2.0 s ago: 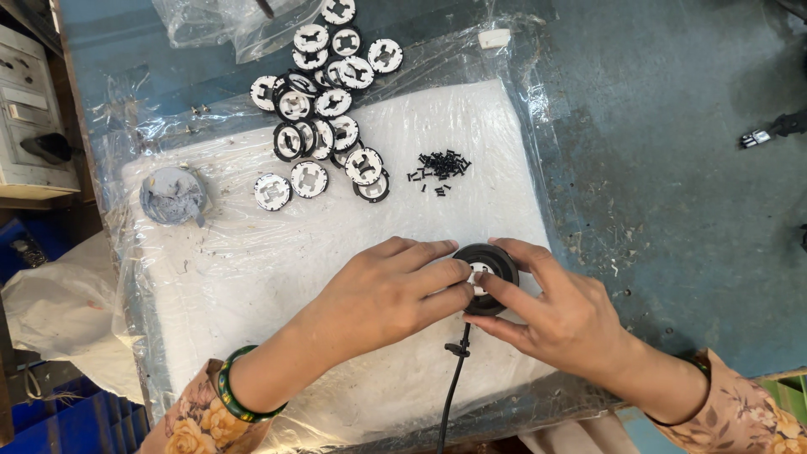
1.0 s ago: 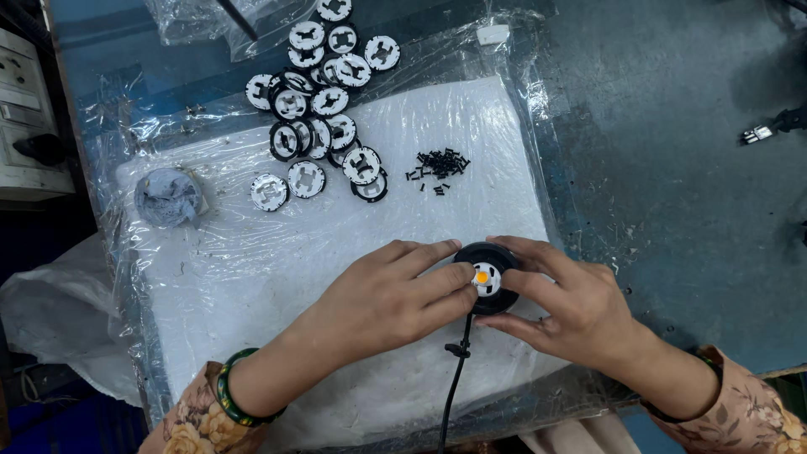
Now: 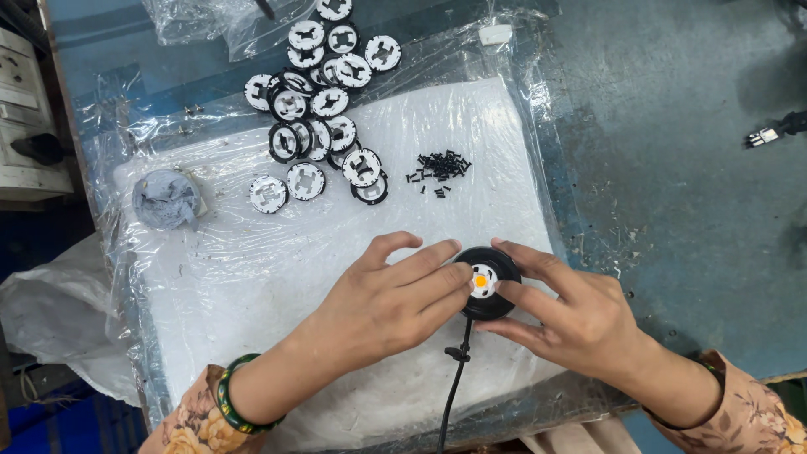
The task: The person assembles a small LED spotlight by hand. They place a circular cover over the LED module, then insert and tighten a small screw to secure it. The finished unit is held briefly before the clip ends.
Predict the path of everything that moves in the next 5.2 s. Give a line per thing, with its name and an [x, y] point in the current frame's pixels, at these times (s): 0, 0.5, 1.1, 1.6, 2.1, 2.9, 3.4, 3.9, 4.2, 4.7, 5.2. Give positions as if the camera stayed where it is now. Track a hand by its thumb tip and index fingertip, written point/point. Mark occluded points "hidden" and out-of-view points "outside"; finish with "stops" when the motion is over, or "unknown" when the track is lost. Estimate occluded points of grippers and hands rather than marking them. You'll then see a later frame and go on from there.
black spotlight housing with cable: [485, 282] [485, 283] [481, 278] [469, 250] [468, 264] [465, 275] [466, 277] [471, 284] [473, 287] stops
white circular LED cover: [482, 281] [481, 280] [474, 282] [466, 246] [462, 239] [467, 276] [466, 277] [470, 288] stops
left hand: [444, 301]/[457, 290] [444, 301]/[457, 290] [474, 331]/[469, 281] [466, 247]/[457, 237] [440, 244]/[442, 233] [437, 291]/[448, 290] [473, 306]/[457, 269] [467, 316]/[463, 298] [466, 318]/[459, 278] [459, 326]/[452, 289] [459, 318]/[452, 294]
right hand: [482, 330]/[504, 285] [484, 329]/[503, 287] [479, 319]/[512, 264] [468, 296]/[468, 207] [465, 314]/[469, 227] [469, 320]/[463, 236] [469, 323]/[464, 239] [475, 331]/[473, 243] stops

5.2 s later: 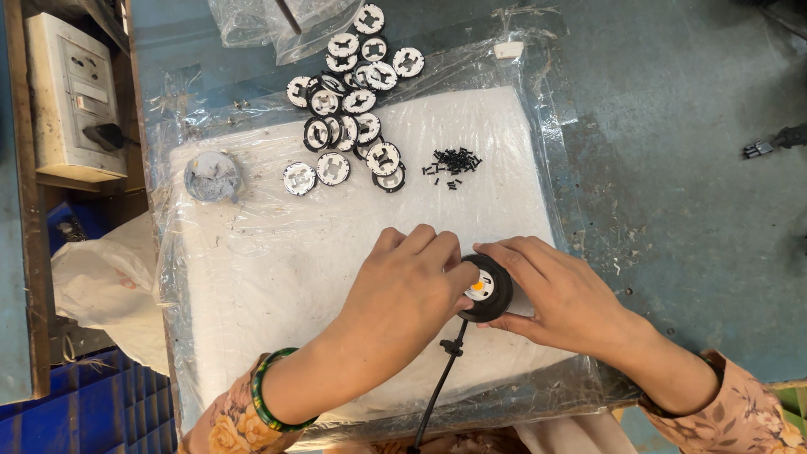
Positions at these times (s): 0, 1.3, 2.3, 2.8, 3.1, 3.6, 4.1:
black spotlight housing with cable: [482, 288] [481, 289] [492, 304] [487, 297] stops
left hand: [465, 308]/[459, 284] [458, 291]/[467, 281] [468, 300]/[471, 290] [461, 295]/[470, 297] [462, 289]/[471, 286] [457, 290]/[475, 290] [472, 304]/[471, 289]
right hand: [482, 329]/[484, 245] [484, 326]/[491, 248] [508, 317]/[487, 266] [503, 316]/[494, 261] [501, 319]/[488, 254] [499, 314]/[490, 240] [505, 318]/[489, 251]

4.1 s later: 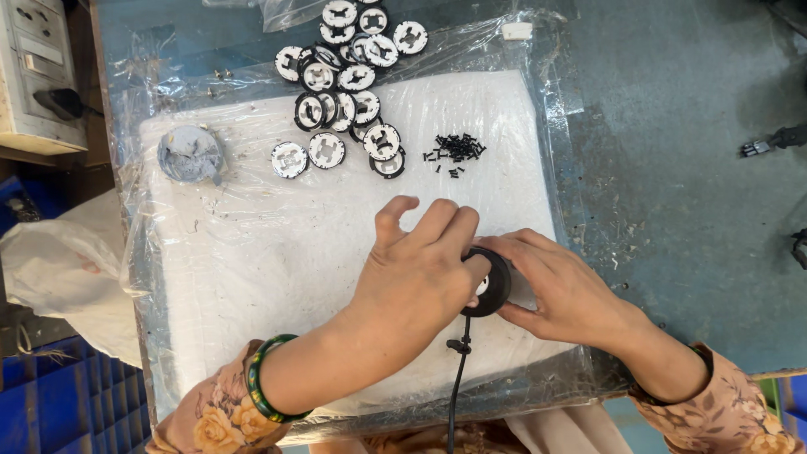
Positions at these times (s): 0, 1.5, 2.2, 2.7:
black spotlight housing with cable: [479, 281] [489, 297] [487, 291] [493, 272]
left hand: [467, 296]/[467, 281] [471, 311]/[472, 291] [465, 305]/[475, 286] [484, 281]/[482, 264]
right hand: [496, 308]/[483, 241] [505, 318]/[491, 252] [545, 269]/[540, 214] [477, 162]/[477, 149]

